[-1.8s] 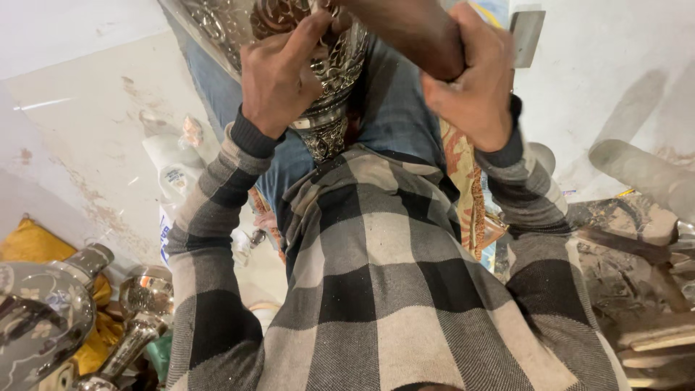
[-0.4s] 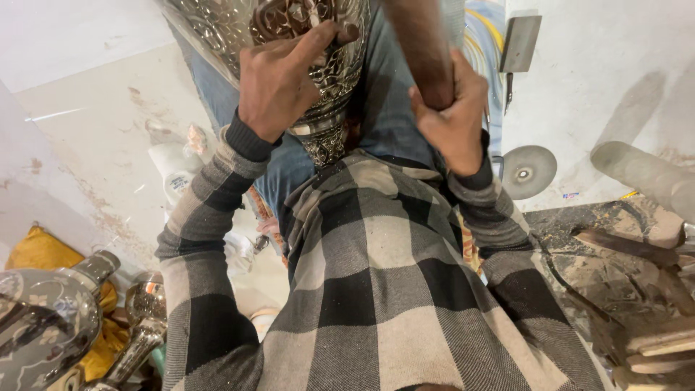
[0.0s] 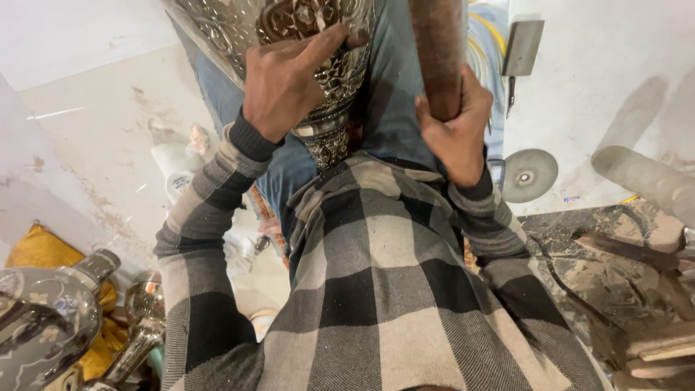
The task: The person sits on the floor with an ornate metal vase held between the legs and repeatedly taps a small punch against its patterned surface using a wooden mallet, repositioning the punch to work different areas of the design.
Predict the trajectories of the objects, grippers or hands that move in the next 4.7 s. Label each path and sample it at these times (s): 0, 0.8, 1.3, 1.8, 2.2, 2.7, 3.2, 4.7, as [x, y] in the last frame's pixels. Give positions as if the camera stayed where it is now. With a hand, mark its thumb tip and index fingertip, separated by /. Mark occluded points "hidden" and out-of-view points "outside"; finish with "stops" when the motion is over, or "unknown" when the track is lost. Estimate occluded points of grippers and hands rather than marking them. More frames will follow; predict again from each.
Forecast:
wooden mallet stick: [438, 43] [367, 47] [282, 47] [284, 36] [355, 35] [360, 46] [349, 42] [322, 41]
small metal punch: [354, 39] [303, 60] [296, 56] [289, 51] [283, 47] [287, 48] [289, 48] hidden
left hand: [304, 61]/[340, 27] [277, 81]/[283, 44] [262, 77]/[261, 44] [265, 68]/[260, 43] [260, 76]/[262, 34] [259, 71]/[267, 37] [263, 66]/[274, 36] [285, 72]/[286, 45]
right hand: [428, 100]/[442, 79] [383, 97]/[402, 75] [376, 71]/[359, 49] [374, 62]/[359, 38] [369, 68]/[362, 41] [345, 71]/[343, 32] [357, 75]/[338, 37] [391, 97]/[402, 77]

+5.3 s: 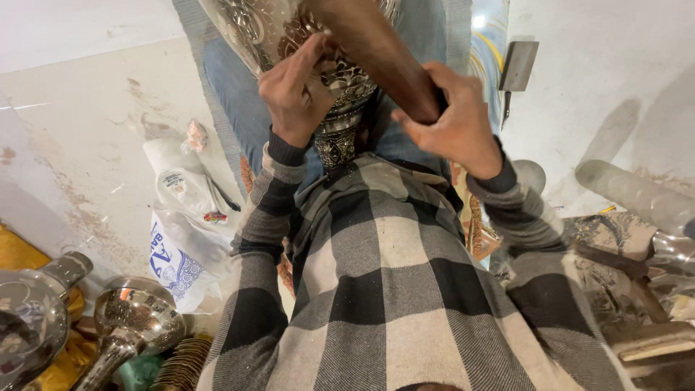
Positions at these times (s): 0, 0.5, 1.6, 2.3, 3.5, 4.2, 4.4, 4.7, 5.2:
wooden mallet stick: [376, 50] [366, 18] [332, 23] [345, 26] [371, 36] [395, 38] [389, 42] [436, 42] [478, 56]
small metal punch: [327, 50] [322, 37] hidden hidden hidden [352, 49] [352, 51] [358, 54] [362, 59]
left hand: [304, 61]/[317, 30] [299, 58]/[309, 24] [302, 54]/[318, 21] [300, 51]/[311, 21] [308, 58]/[330, 32] [303, 59]/[338, 34] [302, 60]/[339, 37] [305, 66]/[346, 41] [315, 63]/[354, 41]
right hand: [397, 115]/[410, 83] [419, 61]/[417, 9] [427, 72]/[435, 23] [419, 79]/[430, 49] [420, 103]/[429, 84] [420, 107]/[429, 90] [418, 112]/[424, 97] [415, 108]/[431, 87] [413, 112]/[427, 106]

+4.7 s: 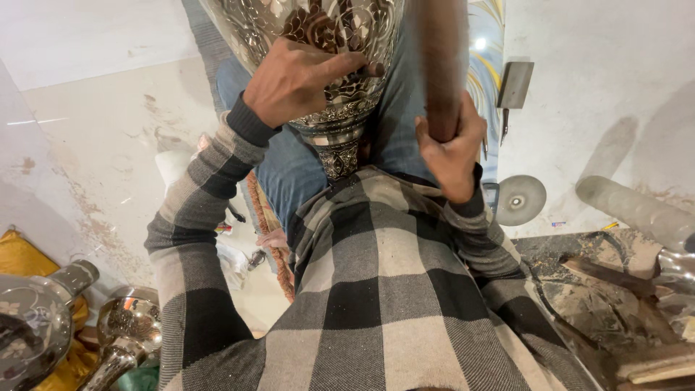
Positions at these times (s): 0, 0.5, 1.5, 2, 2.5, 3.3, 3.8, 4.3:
wooden mallet stick: [442, 60] [481, 72] [415, 75] [419, 75] [412, 86] [403, 78] [407, 79] [438, 73]
small metal punch: [369, 71] [373, 75] [368, 85] [350, 62] [361, 70] [364, 73] stops
left hand: [320, 82]/[359, 59] [329, 79]/[366, 58] [330, 80]/[370, 68] [312, 59]/[357, 52] [322, 73]/[363, 65] [322, 75]/[367, 58] [320, 70]/[361, 56] [321, 77]/[364, 55]
right hand: [422, 120]/[438, 102] [421, 124]/[434, 119] [401, 136]/[414, 124] [397, 144]/[414, 132] [393, 148]/[406, 144] [412, 144]/[422, 131] [404, 146]/[423, 143] [417, 138]/[429, 132]

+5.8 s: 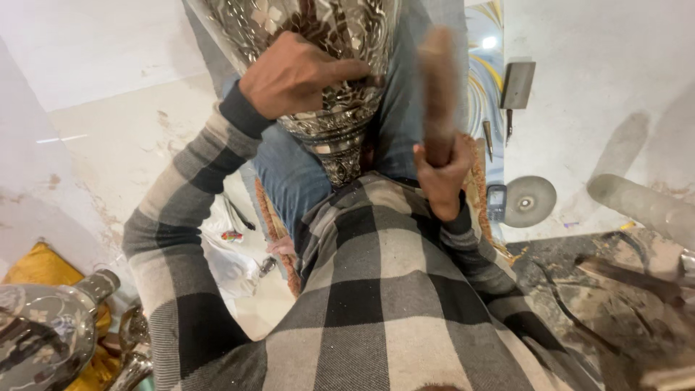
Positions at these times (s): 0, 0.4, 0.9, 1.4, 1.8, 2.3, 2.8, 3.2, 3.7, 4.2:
wooden mallet stick: [438, 100] [410, 95] [438, 86] [464, 94] [446, 79] [451, 98] [449, 91] [446, 90] [444, 94] [430, 97]
right hand: [418, 146]/[432, 140] [413, 144]/[427, 145] [407, 134]/[425, 137] [406, 130]/[415, 135] [401, 129]/[416, 126] [406, 127]/[420, 125] [404, 126]/[417, 126] [401, 127]/[410, 130] [393, 131]/[403, 129] [393, 133]/[403, 134]

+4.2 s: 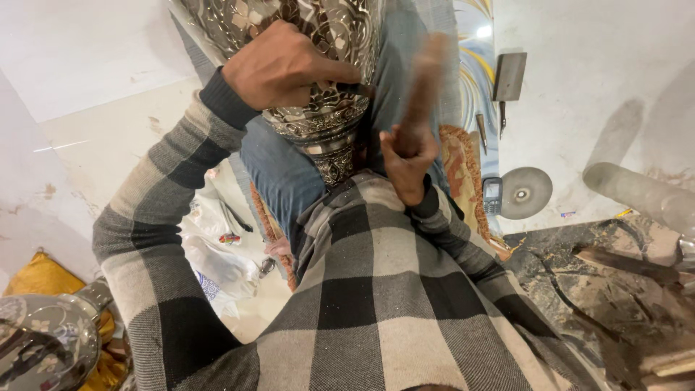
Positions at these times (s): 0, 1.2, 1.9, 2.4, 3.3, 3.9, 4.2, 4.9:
wooden mallet stick: [422, 96] [392, 85] [415, 78] [389, 72] [402, 45] [383, 45] [392, 50] [357, 25]
small metal punch: [354, 89] [352, 92] [300, 37] [321, 44] [323, 38] [307, 35] [294, 33] [314, 43]
left hand: [307, 72]/[355, 68] [311, 68]/[356, 72] [281, 48]/[289, 19] [276, 60]/[306, 40] [275, 61]/[307, 32] [278, 45]/[292, 24] [281, 40]/[285, 18] [288, 47]/[302, 23]
right hand: [386, 133]/[396, 133] [382, 131]/[394, 128] [384, 143]/[398, 132] [393, 126]/[412, 107] [397, 74]/[397, 30] [407, 101]/[411, 75] [385, 121]/[396, 102] [417, 70]/[417, 44]

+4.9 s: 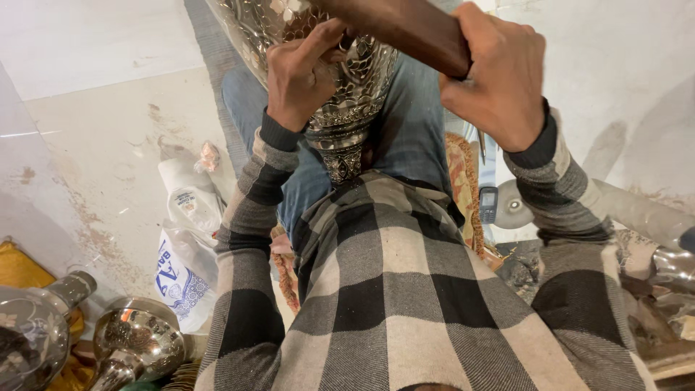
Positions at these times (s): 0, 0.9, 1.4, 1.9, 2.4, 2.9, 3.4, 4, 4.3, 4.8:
wooden mallet stick: [400, 24] [504, 17] outside outside [419, 71] [415, 60] outside outside outside outside
small metal punch: [346, 40] [348, 23] [353, 21] [358, 23] outside [369, 21] [365, 17] [367, 23] stops
left hand: [319, 42]/[339, 19] [313, 39]/[337, 12] [315, 38]/[340, 10] [330, 32]/[350, 8] [322, 15]/outside [323, 27]/[356, 5] [332, 29]/[358, 1] [339, 37]/[357, 14] [344, 32]/[362, 13] [339, 34]/[360, 8]
right hand: [451, 71]/[457, 46] [435, 57]/[451, 50] [420, 57]/[435, 27] [440, 65]/[446, 47] [392, 143]/[403, 130] [400, 134]/[411, 120] [430, 73]/[444, 55] [424, 80]/[436, 61] [425, 94]/[431, 72] [414, 102]/[428, 87]

